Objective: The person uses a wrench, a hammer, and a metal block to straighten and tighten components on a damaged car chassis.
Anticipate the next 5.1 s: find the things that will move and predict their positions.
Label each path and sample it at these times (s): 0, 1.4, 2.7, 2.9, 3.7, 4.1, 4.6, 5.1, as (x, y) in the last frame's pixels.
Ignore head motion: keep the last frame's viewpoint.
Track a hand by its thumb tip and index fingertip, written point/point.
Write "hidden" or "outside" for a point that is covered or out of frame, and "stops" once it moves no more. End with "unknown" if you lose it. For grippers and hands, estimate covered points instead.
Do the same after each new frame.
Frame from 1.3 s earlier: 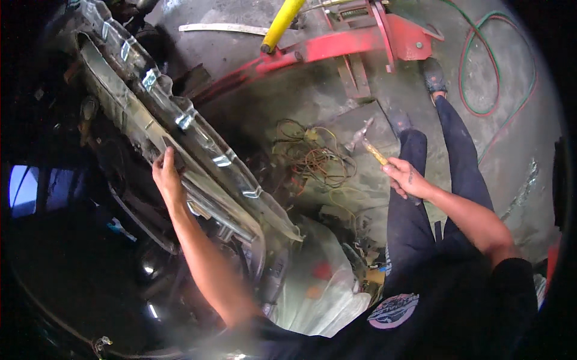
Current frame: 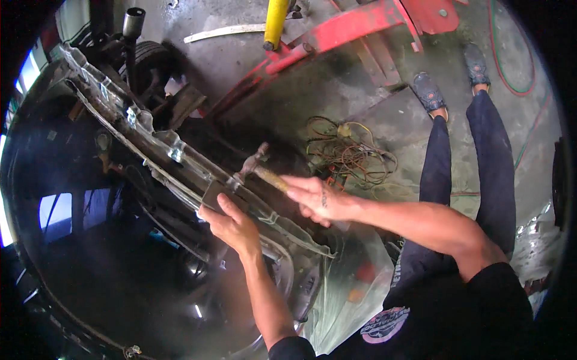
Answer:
claw hammer with yellow handle: (278, 183) (276, 147) (288, 99) (318, 117) (308, 109) (265, 134) (266, 126) (267, 126)
gray rectangular metal block: (215, 199) (220, 191) (312, 119) (316, 102) (208, 159) (211, 177) (211, 177) (213, 181)
left hand: (221, 194)/(211, 194) (222, 189)/(212, 193) (305, 129)/(302, 117) (315, 111)/(307, 98) (303, 112)/(303, 106) (267, 140)/(269, 127) (262, 129)/(272, 120) (256, 129)/(266, 121)
right hand: (290, 187)/(281, 173) (280, 159)/(273, 143) (327, 98)/(291, 91) (347, 105)/(322, 105) (227, 162)/(188, 156) (230, 164)/(199, 182) (231, 166)/(197, 181) (230, 172)/(197, 189)

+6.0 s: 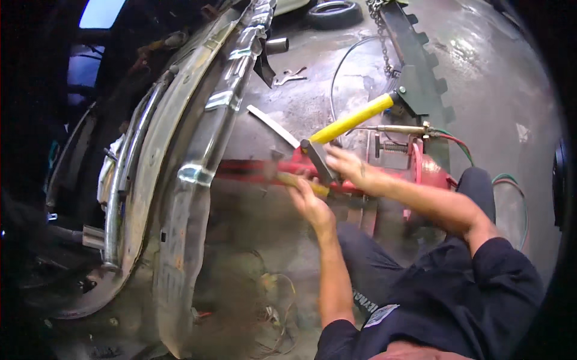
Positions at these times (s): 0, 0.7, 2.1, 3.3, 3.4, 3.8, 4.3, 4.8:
claw hammer with yellow handle: (300, 183) (334, 200) (321, 161) (282, 186) (342, 184) (368, 170) (272, 158) (370, 182)
gray rectangular metal block: (318, 161) (326, 205) (258, 181) (195, 127) (198, 126) (201, 129) (201, 131) (208, 129)
left hand: (296, 180)/(296, 172) (332, 205)/(330, 195) (240, 201)/(242, 174) (210, 124)/(199, 121) (210, 124)/(200, 124) (212, 124)/(200, 128) (211, 131)/(199, 133) (215, 128)/(203, 131)
right hand: (324, 155)/(319, 148) (345, 215)/(336, 192) (332, 184)/(322, 156) (276, 183)/(266, 210) (308, 177)/(297, 205) (332, 162)/(321, 187) (263, 158)/(263, 178) (335, 186)/(325, 198)

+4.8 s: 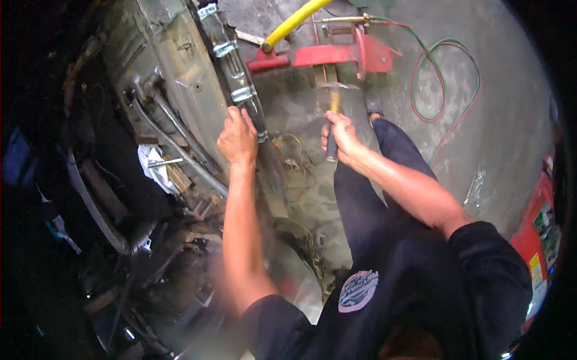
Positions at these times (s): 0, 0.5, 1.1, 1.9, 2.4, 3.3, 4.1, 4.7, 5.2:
claw hammer with yellow handle: (334, 110) (294, 131) (326, 131) (297, 146) (296, 124) (294, 102) (320, 14) outside outside
gray rectangular metal block: (238, 113) (238, 112) (241, 109) (239, 110) (240, 110) (240, 112) (201, 68) outside outside
left hand: (243, 112)/(234, 116) (245, 108)/(236, 111) (246, 109)/(237, 112) (246, 107)/(236, 111) (246, 107)/(237, 111) (243, 110)/(235, 113) (207, 63)/(197, 65) outside outside
right hand: (320, 117)/(316, 121) (303, 128)/(299, 133) (309, 136)/(304, 141) (295, 152)/(294, 159) (308, 117)/(303, 125) (297, 113)/(299, 123) (321, 21)/(315, 24) outside outside

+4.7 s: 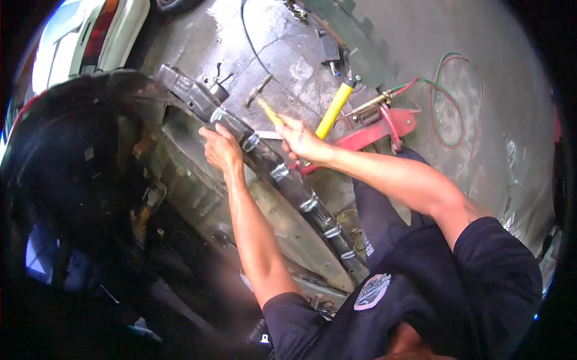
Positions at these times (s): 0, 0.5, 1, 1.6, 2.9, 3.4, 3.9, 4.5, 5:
claw hammer with yellow handle: (273, 117) (265, 105) (288, 85) (280, 82) (288, 99) (319, 130) (289, 159) (309, 142) (277, 145)
gray rectangular metal block: (214, 131) (215, 128) (215, 129) (224, 125) (223, 133) (233, 147) (242, 151) (242, 154) (233, 152)
left hand: (219, 125)/(211, 133) (222, 123)/(210, 130) (220, 123)/(211, 130) (230, 125)/(213, 123) (228, 129)/(212, 128) (240, 140)/(222, 140) (238, 145)/(220, 144) (238, 147)/(220, 145) (232, 144)/(215, 145)
right hand: (277, 127)/(273, 120) (271, 111)/(268, 102) (284, 96)/(284, 87) (278, 92)/(275, 90) (292, 106)/(290, 98) (323, 134)/(315, 131) (304, 161)/(292, 165) (314, 144)/(307, 145) (294, 149)/(281, 151)

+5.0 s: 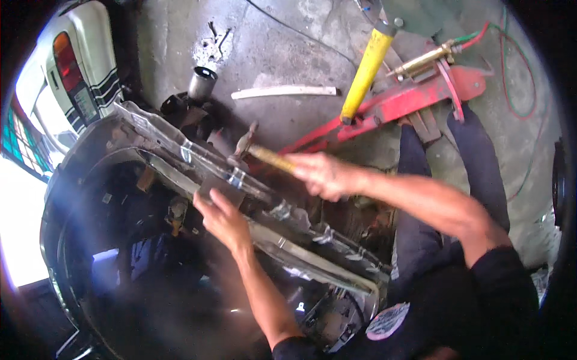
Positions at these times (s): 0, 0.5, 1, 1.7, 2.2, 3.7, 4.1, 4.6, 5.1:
claw hammer with yellow handle: (278, 161) (308, 136) (265, 161) (257, 155) (262, 127) (318, 144) (342, 137) (332, 177) (333, 197)
gray rectangular metal block: (221, 193) (216, 190) (210, 185) (202, 182) (203, 175) (243, 198) (250, 205) (249, 200) (252, 200)
left hand: (215, 188)/(200, 188) (209, 183)/(193, 182) (204, 179)/(187, 178) (194, 176)/(184, 175) (193, 172)/(180, 171) (234, 194)/(218, 193) (242, 202)/(228, 199) (245, 198)/(229, 194) (248, 195)/(232, 192)
right hand: (298, 170)/(287, 161) (314, 143)/(306, 136) (288, 155)/(279, 147) (280, 148)/(272, 140) (267, 144)/(259, 136) (330, 162)/(318, 156) (346, 157)/(336, 149) (350, 191)/(340, 178) (348, 204)/(338, 191)

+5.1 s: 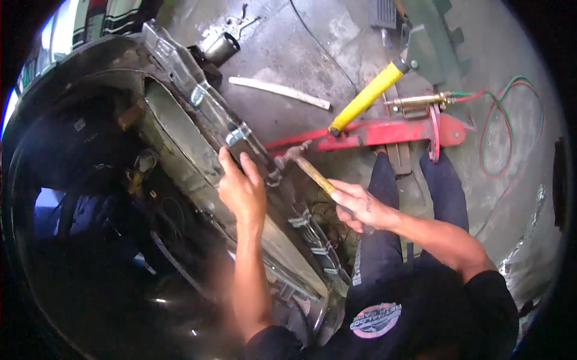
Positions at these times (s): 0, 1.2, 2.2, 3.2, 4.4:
claw hammer with yellow handle: (320, 180) (236, 128) (214, 87) (172, 79) (276, 149)
gray rectangular metal block: (243, 159) (275, 100) (263, 105) (258, 106) (276, 117)
left hand: (243, 153)/(225, 146) (260, 118)/(253, 100) (252, 118)/(241, 98) (249, 122)/(239, 101) (265, 135)/(255, 116)
right hand: (336, 187)/(324, 178) (285, 134)/(240, 118) (254, 97)/(226, 79) (209, 78)/(188, 66) (319, 150)/(272, 131)

